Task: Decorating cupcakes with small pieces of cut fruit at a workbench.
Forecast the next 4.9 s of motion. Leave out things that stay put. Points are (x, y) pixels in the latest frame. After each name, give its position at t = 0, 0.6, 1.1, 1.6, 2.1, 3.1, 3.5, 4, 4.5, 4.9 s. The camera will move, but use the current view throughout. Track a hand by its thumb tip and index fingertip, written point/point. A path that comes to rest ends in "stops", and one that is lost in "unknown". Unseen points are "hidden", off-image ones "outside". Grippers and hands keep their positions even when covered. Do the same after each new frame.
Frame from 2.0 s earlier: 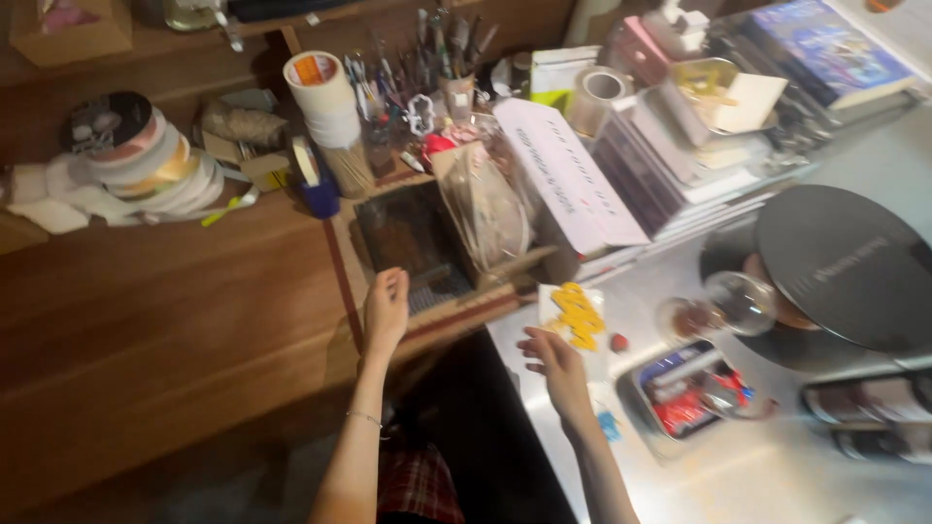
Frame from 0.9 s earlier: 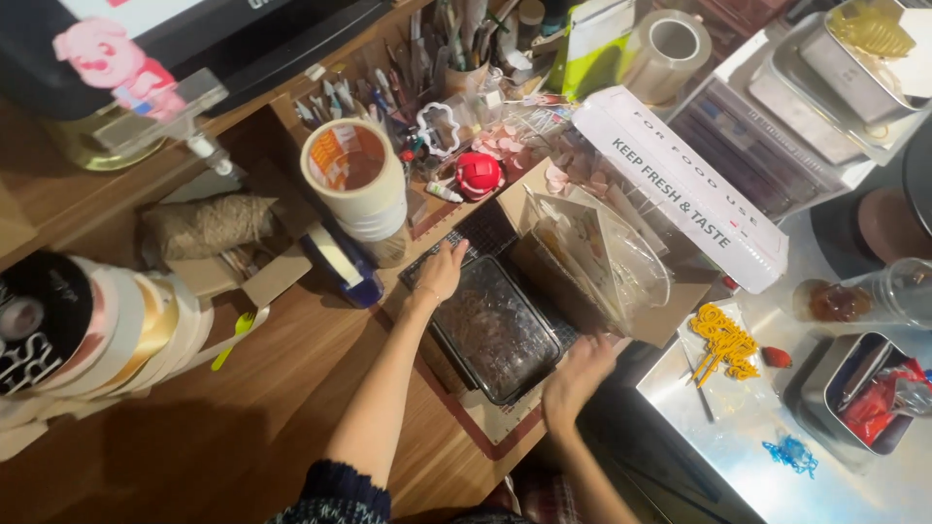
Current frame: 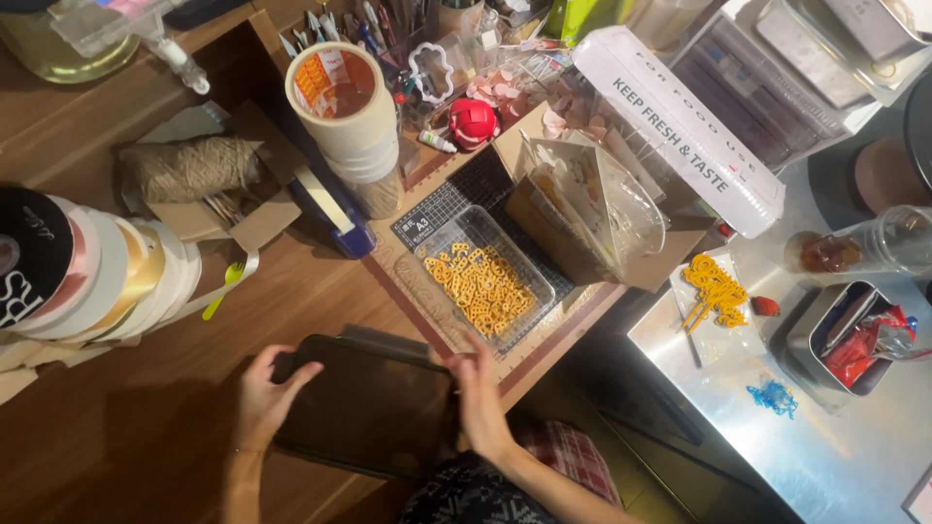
dark plastic container lid: (364, 408) (373, 371) (371, 375) (371, 375) hidden hidden hidden hidden hidden hidden
small pretzel: hidden hidden hidden (569, 336) outside outside outside outside outside outside
small pretzel: hidden hidden hidden hidden hidden outside outside (900, 514) outside outside
left hand: (318, 365)/(301, 357) (314, 323)/(294, 321) (438, 260)/(435, 247) (441, 258)/(435, 263) unknown
right hand: (466, 356)/(464, 334) (433, 380)/(437, 340) (477, 319)/(475, 306) (566, 328)/(571, 317) outside outside outside outside outside outside

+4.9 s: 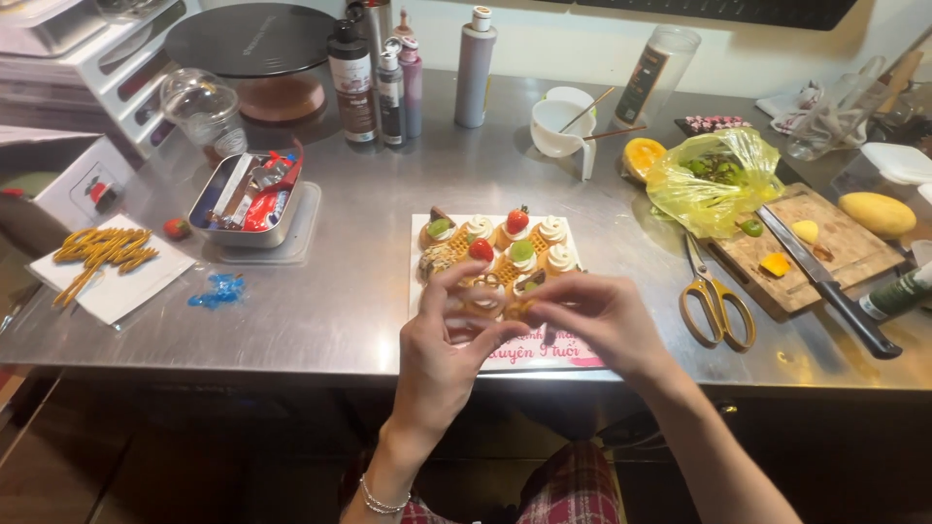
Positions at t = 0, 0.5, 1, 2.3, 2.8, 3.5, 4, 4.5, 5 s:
small pretzel: (517, 309) (563, 212) (554, 226) (567, 219) stops
silver chocolate wrapper: (230, 191) (230, 191) (230, 191) (226, 181) (218, 159) (219, 191) hidden hidden hidden
chocolate wafer piece: hidden hidden hidden hidden hidden (230, 120) (721, 240) (757, 220) (753, 226)
black-handled kitchen knife: (823, 279) (823, 279) (823, 279) (823, 279) (823, 279) (823, 279) (823, 279) (830, 269) (795, 276)
left hand: (516, 323)/(481, 268) (386, 282)/(380, 271) (363, 280)/(378, 274) (234, 203)/(218, 195) (223, 187)/(206, 175) (215, 218)/(194, 217) (723, 240)/(719, 234) (758, 213)/(744, 216) (742, 230)/(741, 225)
right hand: (538, 301)/(531, 289) (566, 208)/(569, 193) (560, 220)/(559, 211) (259, 208)/(258, 199) (255, 201)/(261, 194) (219, 127)/(239, 145) (738, 234)/(729, 235) (852, 310)/(844, 310) (833, 311)/(825, 344)

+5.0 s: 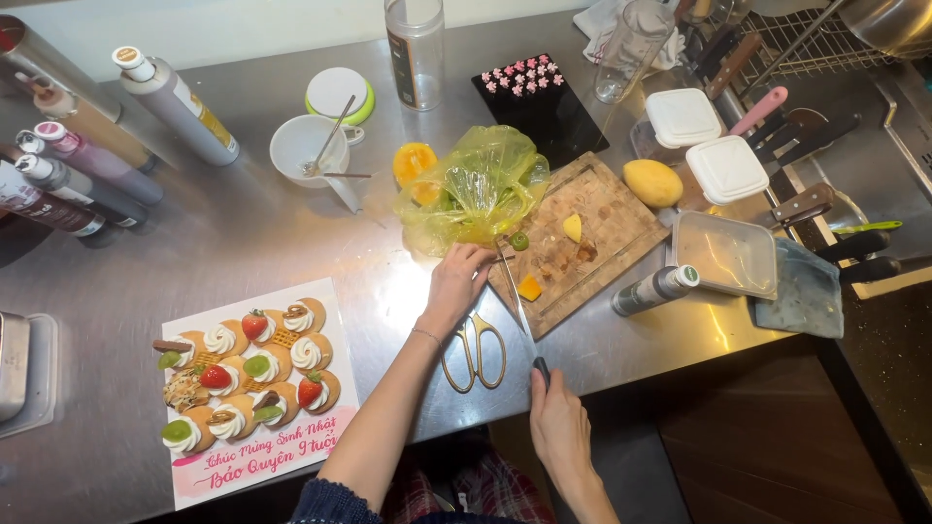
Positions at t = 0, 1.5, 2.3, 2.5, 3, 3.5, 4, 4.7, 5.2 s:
chocolate wafer piece: (505, 258) hidden hidden hidden (311, 308) (307, 318) stops
chocolate wafer piece: hidden hidden hidden hidden outside outside outside (237, 394) (244, 400)
black-handled kitchen knife: (526, 323) (558, 277) (556, 312) stops
left hand: (494, 266)/(495, 257) (509, 266)/(502, 257) outside/(411, 523) outside outside outside outside/(195, 523) outside outside
right hand: (537, 374)/(541, 393) (567, 306)/(585, 291) (499, 378)/(515, 367) (378, 322)/(387, 307) (316, 307)/(321, 296) (316, 315)/(314, 306) outside (240, 404)/(247, 382) (240, 408)/(239, 383)

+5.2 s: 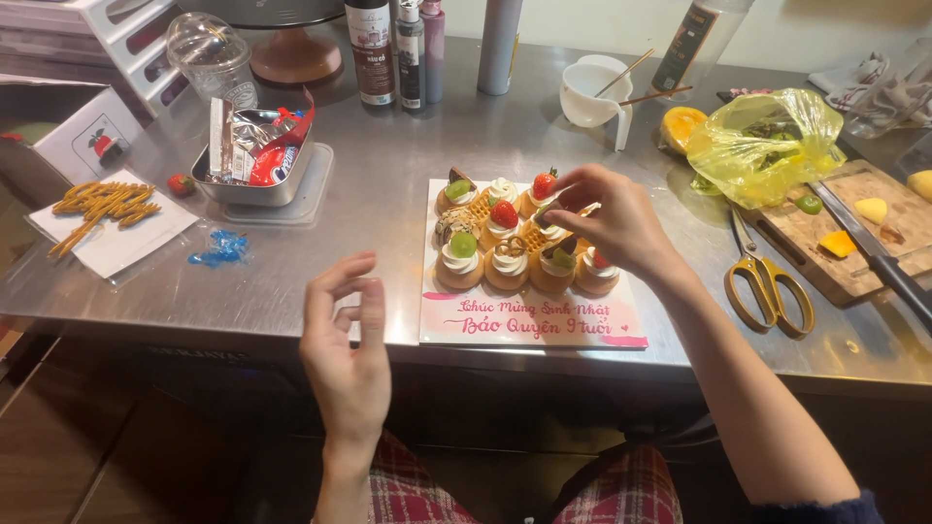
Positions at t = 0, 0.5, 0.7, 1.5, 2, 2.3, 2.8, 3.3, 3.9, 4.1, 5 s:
chocolate wafer piece: (548, 213) (526, 234) (524, 237) hidden hidden hidden hidden hidden hidden hidden hidden
black-handled kitchen knife: (874, 250) (874, 250) (874, 250) (874, 250) (874, 250) (874, 250) (874, 250) (915, 217) outside outside outside
small cut mango piece: (871, 210) (871, 210) (871, 210) (871, 210) (848, 208) (813, 221) (843, 184) (857, 179) outside outside outside
left hand: (374, 286)/(371, 265) (356, 298)/(361, 279) (350, 300)/(360, 283) (708, 489)/(728, 450) (891, 209)/(867, 195) (828, 219)/(835, 223) (890, 145)/(882, 155) (877, 119)/(912, 136) outside outside outside
right hand: (543, 217)/(550, 191) (525, 237)/(531, 228) (529, 237)/(528, 232) outside (910, 294)/outside outside outside (913, 287)/(917, 255) outside outside outside

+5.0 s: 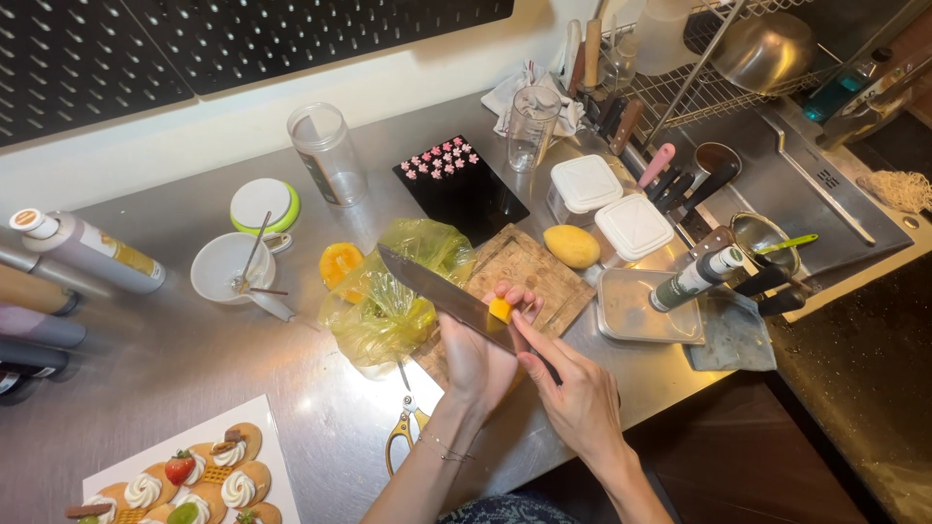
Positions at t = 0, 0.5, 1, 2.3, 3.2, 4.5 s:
black-handled kitchen knife: (473, 311) (498, 301) (531, 280) (549, 286) (572, 311) (572, 311)
small cut mango piece: (499, 310) (522, 312) hidden hidden (439, 377) outside
thin brown glazing brush: (264, 290) (264, 290) (264, 290) (264, 290) (264, 290) outside
left hand: (437, 281)/(497, 299) (455, 291)/(522, 293) (494, 235)/(494, 240) (524, 274)/(523, 266) (431, 402)/(416, 384) outside
right hand: (523, 357)/(516, 317) (533, 342)/(538, 315) (550, 295)/(537, 301) (570, 307)/(580, 307) (453, 359)/(444, 343) outside

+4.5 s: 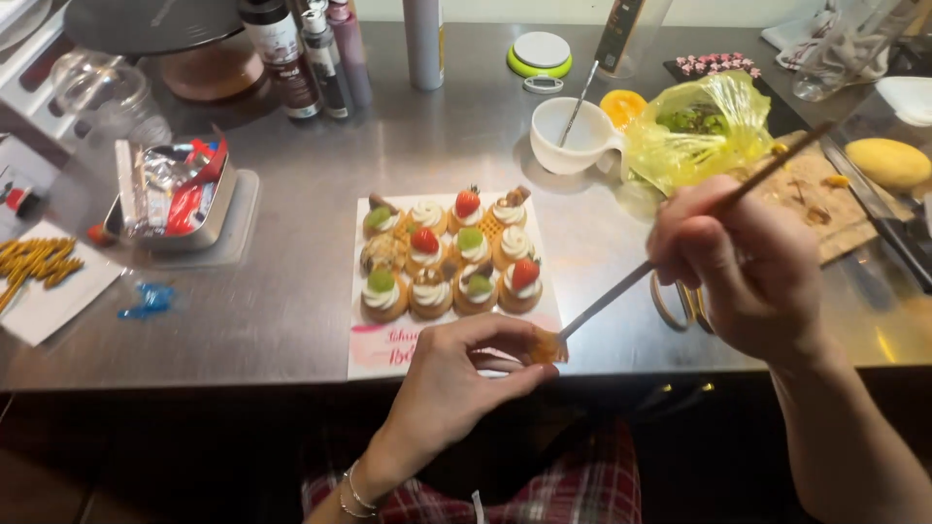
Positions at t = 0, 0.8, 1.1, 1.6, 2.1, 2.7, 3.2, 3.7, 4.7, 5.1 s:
small cut mango piece: (546, 349) (516, 423) (516, 387) (519, 358) (506, 332) (488, 286) (516, 299) (536, 199) (518, 205) (515, 200)
thin brown glazing brush: (692, 230) (716, 305) (667, 243) (703, 226) (667, 90) (622, 138) stops
left hand: (551, 375)/(547, 337) (524, 455)/(521, 398) (522, 416)/(519, 366) (530, 387)/(525, 340) (506, 349)/(502, 318) (494, 309)/(484, 280) (518, 310)/(509, 287) (469, 294)/(434, 256) (402, 294)/(373, 273) (393, 299)/(372, 284)
right hand: (696, 228)/(665, 253) (712, 267)/(670, 280) (684, 204)/(657, 237) (739, 207)/(692, 226) (687, 72)/(662, 89) (536, 288)/(518, 239) (519, 321)/(505, 294) (532, 210)/(541, 192) (518, 214)/(523, 206) (537, 202)/(541, 183)

